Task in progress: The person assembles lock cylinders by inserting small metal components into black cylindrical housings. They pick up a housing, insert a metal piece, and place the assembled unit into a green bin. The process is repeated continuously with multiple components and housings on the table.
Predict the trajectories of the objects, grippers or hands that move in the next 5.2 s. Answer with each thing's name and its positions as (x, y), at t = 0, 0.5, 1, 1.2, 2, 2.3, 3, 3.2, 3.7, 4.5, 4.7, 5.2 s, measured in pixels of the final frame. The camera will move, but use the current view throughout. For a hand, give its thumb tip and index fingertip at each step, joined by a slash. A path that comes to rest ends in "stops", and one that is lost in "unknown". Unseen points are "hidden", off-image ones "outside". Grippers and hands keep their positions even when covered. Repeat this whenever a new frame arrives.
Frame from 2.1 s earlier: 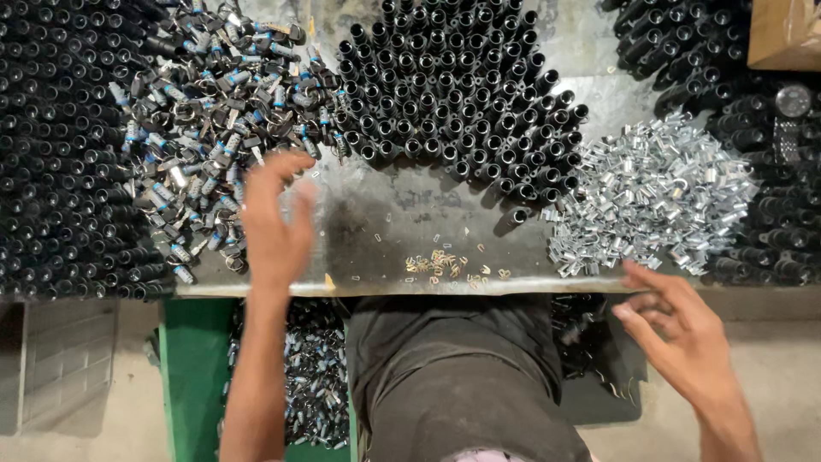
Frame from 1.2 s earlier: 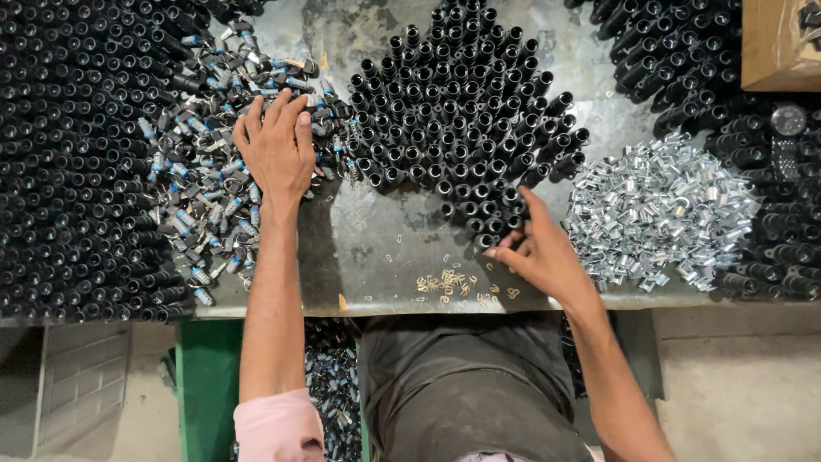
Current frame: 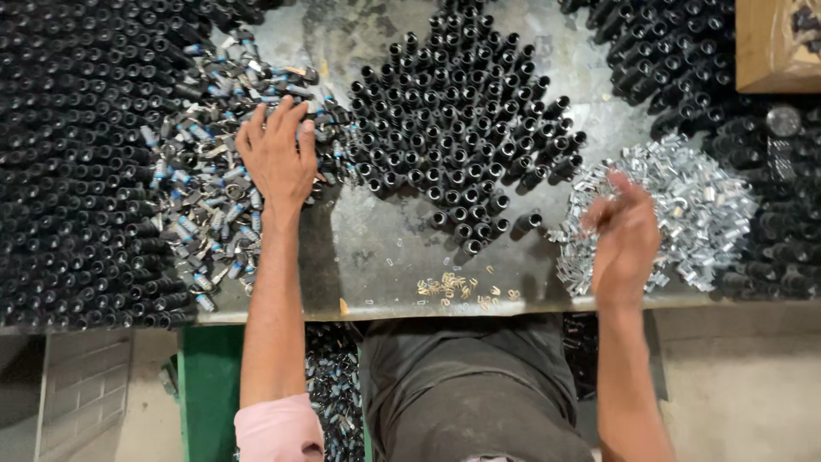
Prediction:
cluster of black lock housings: (462, 128) (459, 123) (453, 138) (453, 133) (447, 146) (449, 157) (455, 166) stops
left hand: (308, 123)/(303, 106) (307, 122)/(302, 105) (309, 120)/(301, 101) (300, 104)/(285, 78) outside/(407, 11) (379, 23)/(417, 38) outside outside outside outside outside outside
right hand: (634, 203)/(610, 177) (619, 86)/(555, 86) (564, 149)/(524, 133) (589, 148)/(546, 130) outside/(508, 2) (536, 33)/(495, 34) (581, 5)/outside outside outside outside outside outside

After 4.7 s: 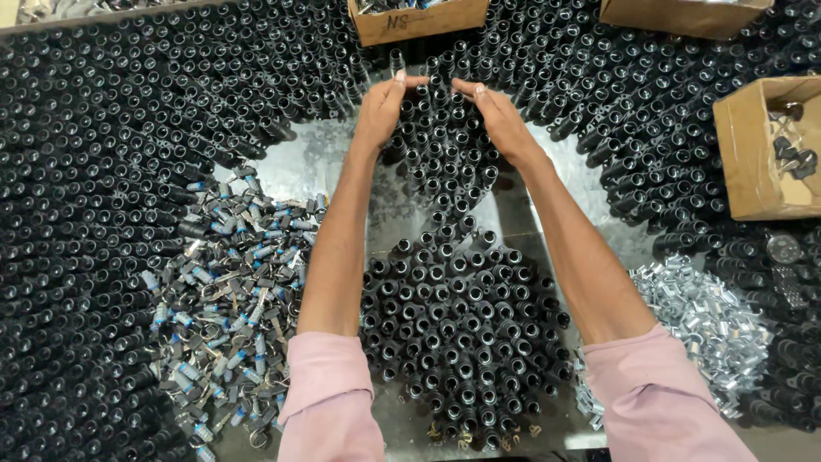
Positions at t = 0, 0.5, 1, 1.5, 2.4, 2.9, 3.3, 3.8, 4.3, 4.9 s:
cluster of black lock housings: (462, 334) (462, 334) (455, 319) (447, 318) (431, 323) stops
smaller batch of black lock housings: (441, 135) (442, 162) (438, 189) (432, 236) hidden hidden hidden hidden hidden hidden
pile of blue-banded lock cores with keys: (233, 308) (233, 308) (233, 308) (233, 308) (233, 308) (248, 327) (249, 313) (256, 345) (278, 341) (282, 356)
left hand: (398, 79)/(419, 85) (400, 100)/(425, 101) (408, 124)/(430, 130) (399, 175)/(424, 179) (358, 173)/(394, 171) (210, 413)/(165, 411) (207, 370)/(185, 362) (199, 419)/(202, 407) (164, 322)/(119, 325) (160, 323)/(134, 332)
right hand: (478, 85)/(455, 81) (473, 113)/(447, 110) (469, 134)/(446, 132) (458, 176)/(434, 177) (458, 173)/(427, 188) (232, 326)/(232, 272) (220, 333)/(233, 290) (214, 304)/(203, 303) (194, 259)/(189, 256) (179, 274)/(169, 251)

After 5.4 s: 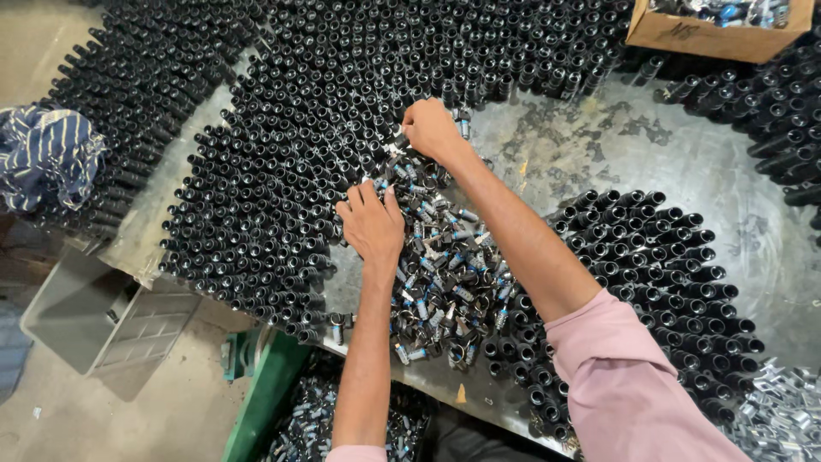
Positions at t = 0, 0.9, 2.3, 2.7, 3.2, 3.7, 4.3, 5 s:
pile of blue-banded lock cores with keys: (436, 263) (445, 268) (440, 278) (446, 277) stops
left hand: (391, 190)/(371, 185) (409, 218)/(385, 201) (373, 213)/(365, 210) (407, 213)/(398, 194) (386, 297)/(388, 280) (371, 312)/(367, 291) (335, 298)/(320, 290) (433, 215)/(421, 195)
right hand: (407, 129)/(407, 127) (413, 173)/(424, 149) (436, 147)/(429, 131) (409, 209)/(403, 188) (460, 262)/(451, 254) (377, 216)/(371, 191) (407, 197)/(404, 196) (441, 196)/(445, 183)

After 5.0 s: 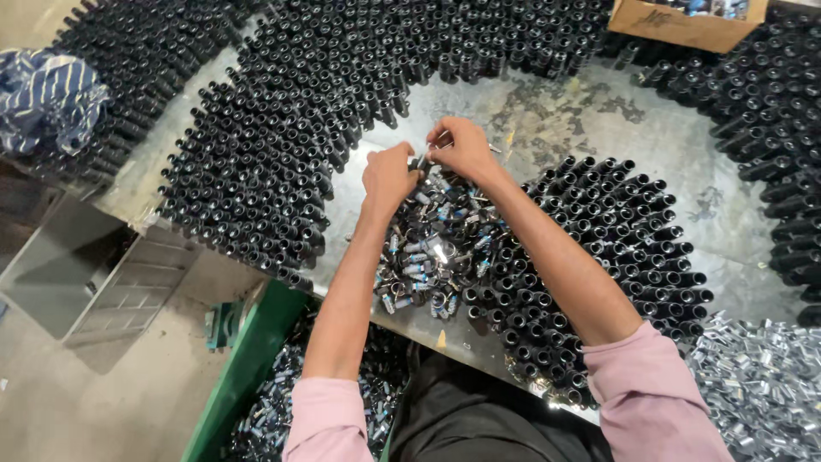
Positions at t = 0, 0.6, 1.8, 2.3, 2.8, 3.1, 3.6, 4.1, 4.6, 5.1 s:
silver lock core with key: hidden (437, 191) (454, 157) (518, 107) (540, 379) (535, 382) (533, 390) (561, 420) (558, 409) (555, 409)
left hand: (421, 173)/(410, 153) (447, 197)/(441, 169) (456, 159)/(461, 152) (529, 107)/(526, 101) (554, 387)/(548, 362) (532, 386)/(542, 365) (541, 400)/(537, 382) (551, 427)/(573, 403) (555, 417)/(555, 405) (555, 411)/(560, 404)
right hand: (430, 155)/(434, 143) (456, 181)/(450, 169) (579, 432)/(561, 399) outside/(598, 441) (585, 422)/(602, 420) (586, 411)/(594, 400) (575, 438)/(586, 423) (580, 425)/(588, 414) stops

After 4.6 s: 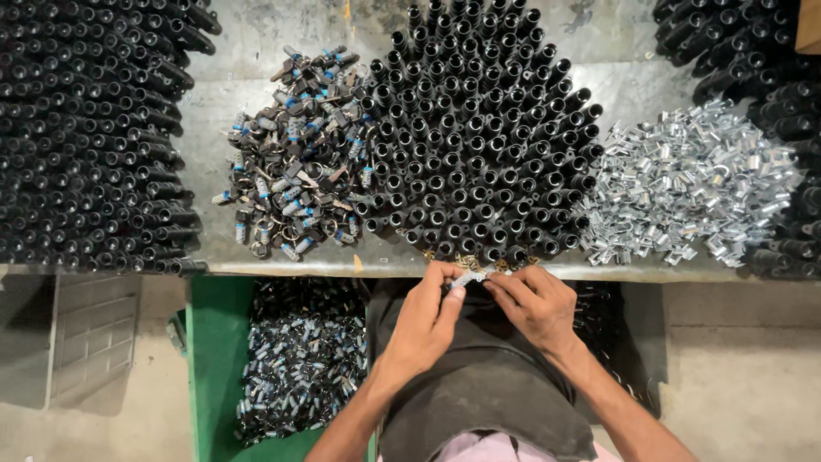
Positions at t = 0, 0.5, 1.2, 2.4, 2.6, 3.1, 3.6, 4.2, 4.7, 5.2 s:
silver lock core with key: (462, 281) (461, 282) (458, 281) (495, 296) (556, 308) (522, 293) hidden hidden hidden hidden
black cylindrical lock housing: hidden hidden hidden hidden (479, 282) (490, 288) (500, 304) hidden hidden hidden
silver lock core with key: hidden hidden hidden hidden hidden hidden hidden hidden (348, 260) (430, 281)
left hand: (459, 290)/(460, 278) (460, 284)/(466, 274) (457, 283)/(467, 275) (490, 305)/(493, 295) (501, 294)/(489, 285) (494, 302)/(493, 278) (478, 307)/(494, 286) (343, 266)/(350, 245) (348, 265)/(357, 240) (429, 292)/(430, 280)
right hand: (492, 287)/(496, 277) (493, 286)/(493, 277) (493, 285)/(495, 280) (503, 298)/(501, 284) (564, 305)/(546, 294) (534, 306)/(516, 279) (495, 313)/(507, 304) (558, 350)/(550, 320) (467, 282)/(465, 273) (473, 279)/(471, 270)

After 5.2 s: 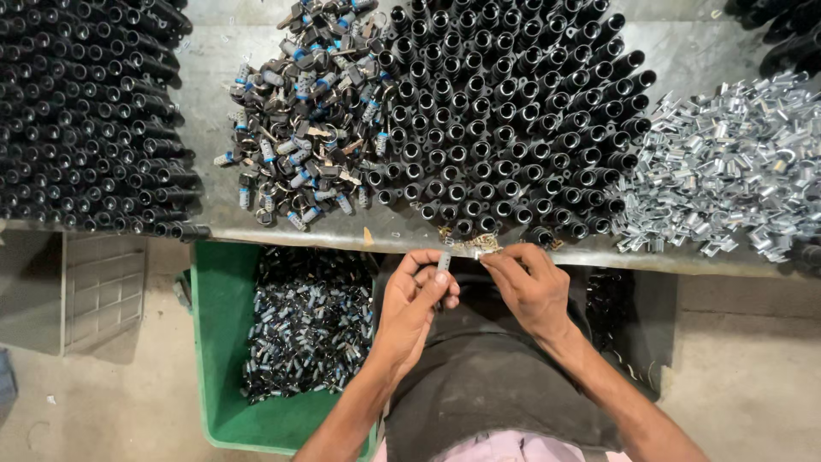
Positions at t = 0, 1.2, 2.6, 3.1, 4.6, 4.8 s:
silver lock core with key: (444, 264) (541, 280) hidden hidden (458, 302) (447, 308)
black cylindrical lock housing: (459, 228) (454, 238) (450, 315) (434, 299) (429, 301) (426, 304)
left hand: (443, 276)/(444, 263) (471, 255)/(456, 246) (455, 335)/(452, 301) (447, 327)/(412, 272) (406, 287)/(424, 298) (406, 283)/(427, 299)
right hand: (490, 262)/(488, 253) (541, 281)/(526, 275) (458, 298)/(453, 289) (459, 290)/(450, 277) (449, 311)/(447, 288) (443, 318)/(465, 311)

